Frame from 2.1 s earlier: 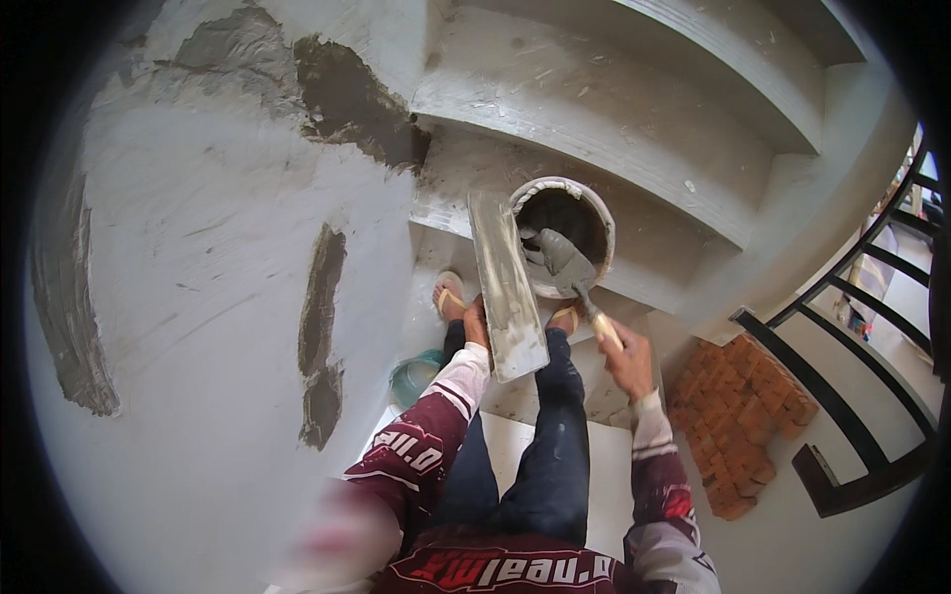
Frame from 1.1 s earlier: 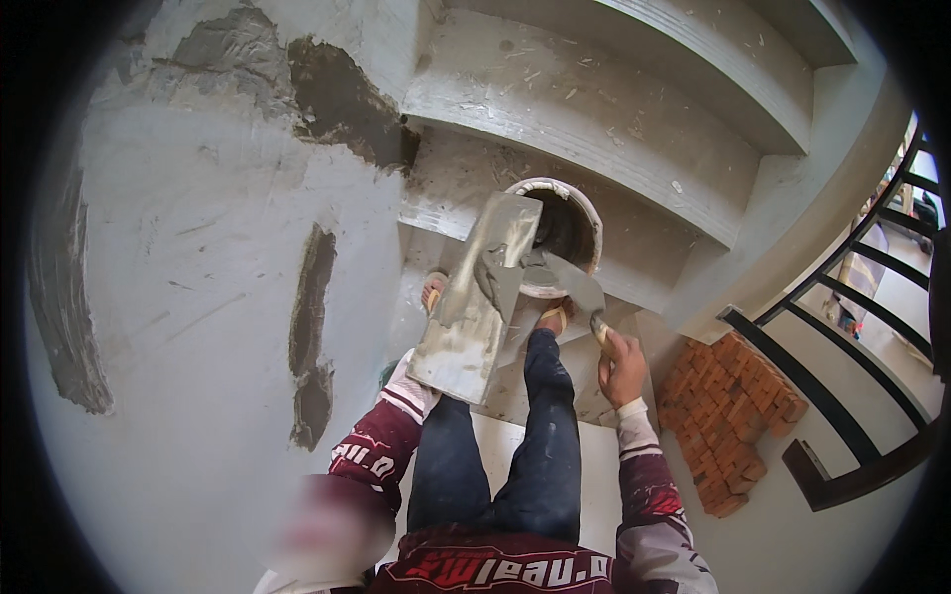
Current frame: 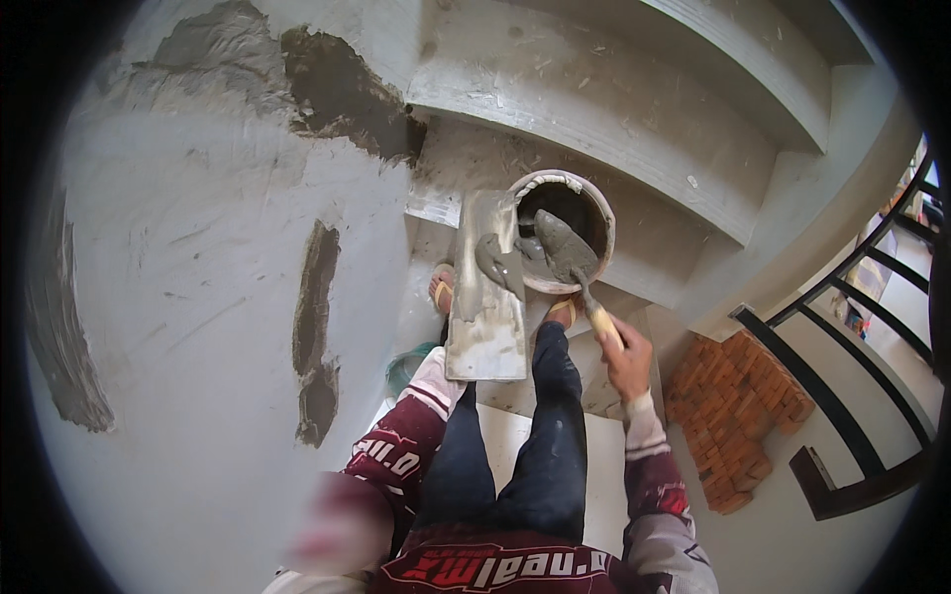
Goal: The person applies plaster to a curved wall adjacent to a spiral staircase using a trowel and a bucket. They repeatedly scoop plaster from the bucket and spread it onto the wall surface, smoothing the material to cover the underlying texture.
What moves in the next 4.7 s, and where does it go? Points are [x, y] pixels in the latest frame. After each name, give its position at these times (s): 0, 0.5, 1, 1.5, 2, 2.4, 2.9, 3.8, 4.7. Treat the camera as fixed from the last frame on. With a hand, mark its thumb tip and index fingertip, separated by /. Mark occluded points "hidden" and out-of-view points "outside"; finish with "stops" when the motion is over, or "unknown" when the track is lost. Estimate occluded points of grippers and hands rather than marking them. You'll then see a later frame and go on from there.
rectangular steel finishing trowel: [487, 287] [497, 267] [483, 292] [444, 316] [369, 199] [352, 135] [296, 117] hidden hidden
pointed trowel with wooden handle: [580, 279] [588, 326] [568, 260] [577, 265] stops
left hand: [457, 302]/[481, 294] [464, 299]/[489, 292] [437, 359]/[450, 350] [424, 364]/[449, 356] [250, 461]/[246, 434] [164, 569]/[139, 556] unknown
right hand: [601, 335]/[605, 318] [596, 373]/[610, 358] [562, 271]/[572, 248] [467, 329]/[446, 294] [396, 183]/[372, 169] [359, 136]/[346, 129] [296, 104]/[292, 112] unknown

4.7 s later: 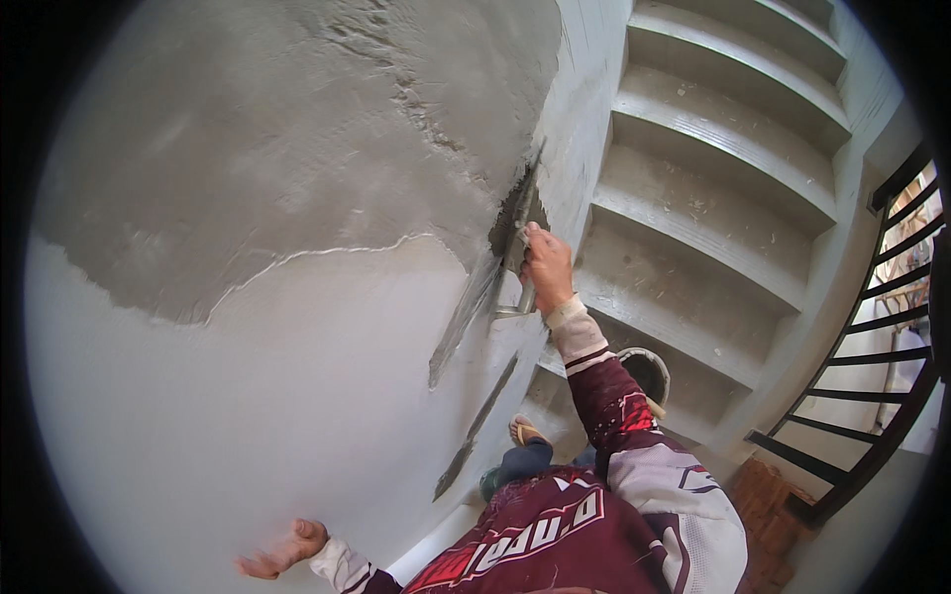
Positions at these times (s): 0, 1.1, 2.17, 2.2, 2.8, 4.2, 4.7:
rectangular steel finishing trowel: [517, 235] [525, 259] [473, 365] [479, 344] [473, 364] [493, 300] [425, 409]
left hand: [290, 521]/[248, 551] [288, 526]/[253, 547] [296, 558]/[264, 570] [295, 563]/[265, 576] [289, 558]/[260, 573] [287, 564]/[257, 577] [296, 558]/[264, 570]
right hand: [531, 226]/[523, 244] [538, 249]/[538, 266] [486, 354]/[478, 365] [496, 336]/[486, 352] [493, 351]/[484, 358] [503, 298]/[503, 307] [445, 414]/[451, 415]

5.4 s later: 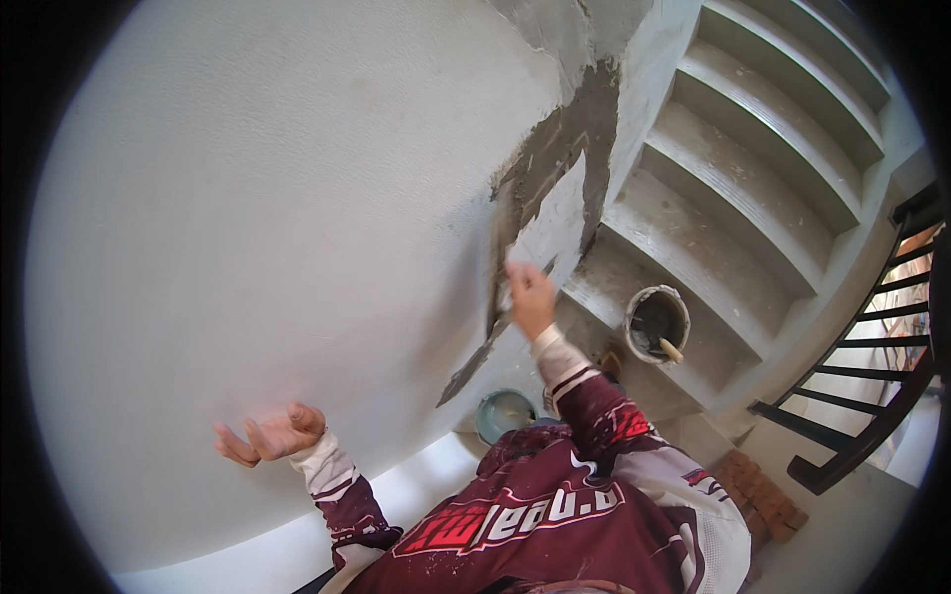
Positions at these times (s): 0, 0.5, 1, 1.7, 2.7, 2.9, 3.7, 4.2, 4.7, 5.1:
rectangular steel finishing trowel: [501, 260] [537, 200] [559, 212] [552, 198] [463, 298] [557, 231] [515, 223] [578, 159] [469, 278] [586, 202]
left hand: [287, 407]/[244, 417] [300, 409]/[254, 416] [289, 406]/[246, 413] [292, 399]/[242, 415] [304, 405]/[254, 408] [304, 406]/[256, 411] [303, 391]/[252, 401] [303, 398]/[249, 405] [310, 406]/[258, 407] [305, 403]/[259, 403]
right hand: [511, 269]/[509, 270] [549, 204]/[550, 212] [565, 215]/[558, 226] [560, 208]/[560, 219] [486, 298]/[486, 297] [567, 226]/[558, 240] [537, 227]/[533, 229] [584, 158]/[582, 171] [490, 281]/[495, 282] [596, 191]/[588, 206]

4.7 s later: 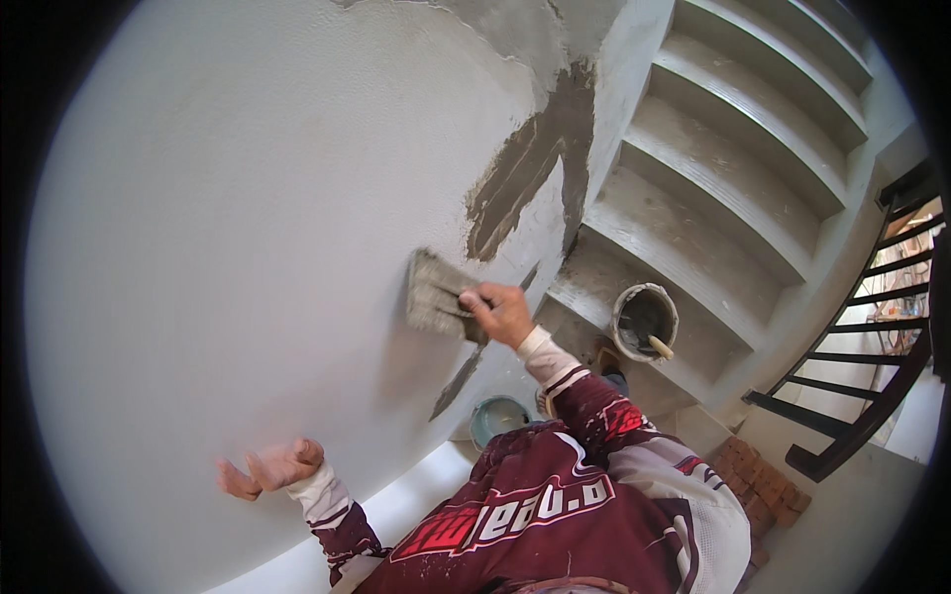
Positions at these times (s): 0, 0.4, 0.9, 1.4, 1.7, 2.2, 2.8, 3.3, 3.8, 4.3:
rectangular steel finishing trowel: [444, 297] [559, 209] [527, 212] [488, 262] [558, 147] [444, 274] [600, 213] [619, 251] [591, 314] [560, 359]
left hand: [296, 444]/[245, 451] [291, 441]/[246, 445] [288, 456]/[241, 459] [287, 460]/[242, 465] [269, 465]/[229, 476] [274, 457]/[230, 471] [275, 453]/[233, 467] [465, 377]/[425, 359] [585, 326]/[595, 326] [549, 356]/[564, 360]
right hand: [465, 299]/[471, 299] [569, 197]/[561, 212] [531, 211]/[531, 227] [493, 272]/[491, 286] [566, 136]/[564, 154] [469, 280]/[473, 284] [628, 205]/[591, 197] [632, 250]/[618, 244] [599, 312]/[583, 312] [652, 354]/[666, 348]

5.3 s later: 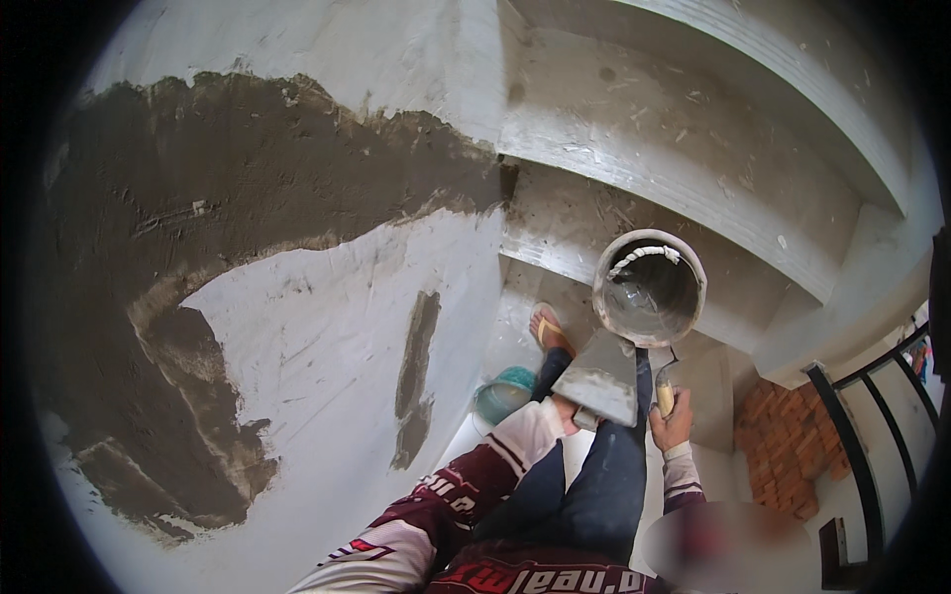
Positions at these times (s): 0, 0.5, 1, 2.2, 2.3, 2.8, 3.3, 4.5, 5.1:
rectangular steel finishing trowel: [600, 380] [600, 346] [601, 341] [604, 356] [605, 351] [605, 332] [595, 351] [563, 391] [571, 357]
pointed trowel with wooden handle: [660, 367] [663, 366] [647, 402] [664, 351] [662, 354] [686, 373] [665, 333] [653, 323] [650, 334]
left hand: [584, 372]/[604, 375] [576, 329]/[608, 334] [577, 324]/[603, 336] [585, 347]/[603, 348] [589, 340]/[608, 342] [577, 312]/[612, 316] [569, 340]/[590, 340] [517, 411]/[524, 415] [550, 366]/[560, 368]
right hand: [656, 407]/[670, 394] [661, 411]/[668, 388] [657, 446]/[663, 421] [691, 375]/[674, 377] [690, 378]/[674, 383] [684, 431]/[700, 402] [667, 364]/[680, 337] [661, 335]/[666, 330] [664, 365]/[667, 357]

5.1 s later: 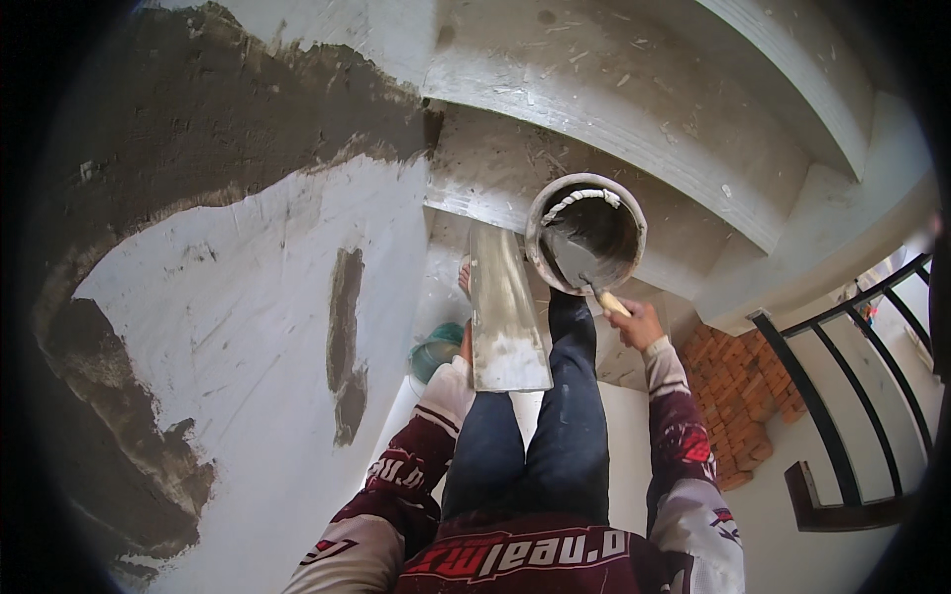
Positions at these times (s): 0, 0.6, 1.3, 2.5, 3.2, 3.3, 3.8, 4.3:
rectangular steel finishing trowel: [507, 309] [525, 277] [491, 313] [373, 137] [402, 141] [389, 138] [287, 189] [341, 145]
pointed trowel with wooden handle: [588, 282] [600, 321] [607, 260] stops
left hand: [484, 320]/[496, 321] [467, 315]/[492, 308] [437, 307]/[473, 295] [404, 470]/[410, 460] unknown
right hand: [605, 313]/[607, 305] [610, 370]/[619, 349] [518, 292]/[500, 284] [369, 141]/[377, 126] [415, 125]/[403, 140] [406, 121]/[396, 137] [305, 171]/[297, 199] [358, 130]/[357, 153]

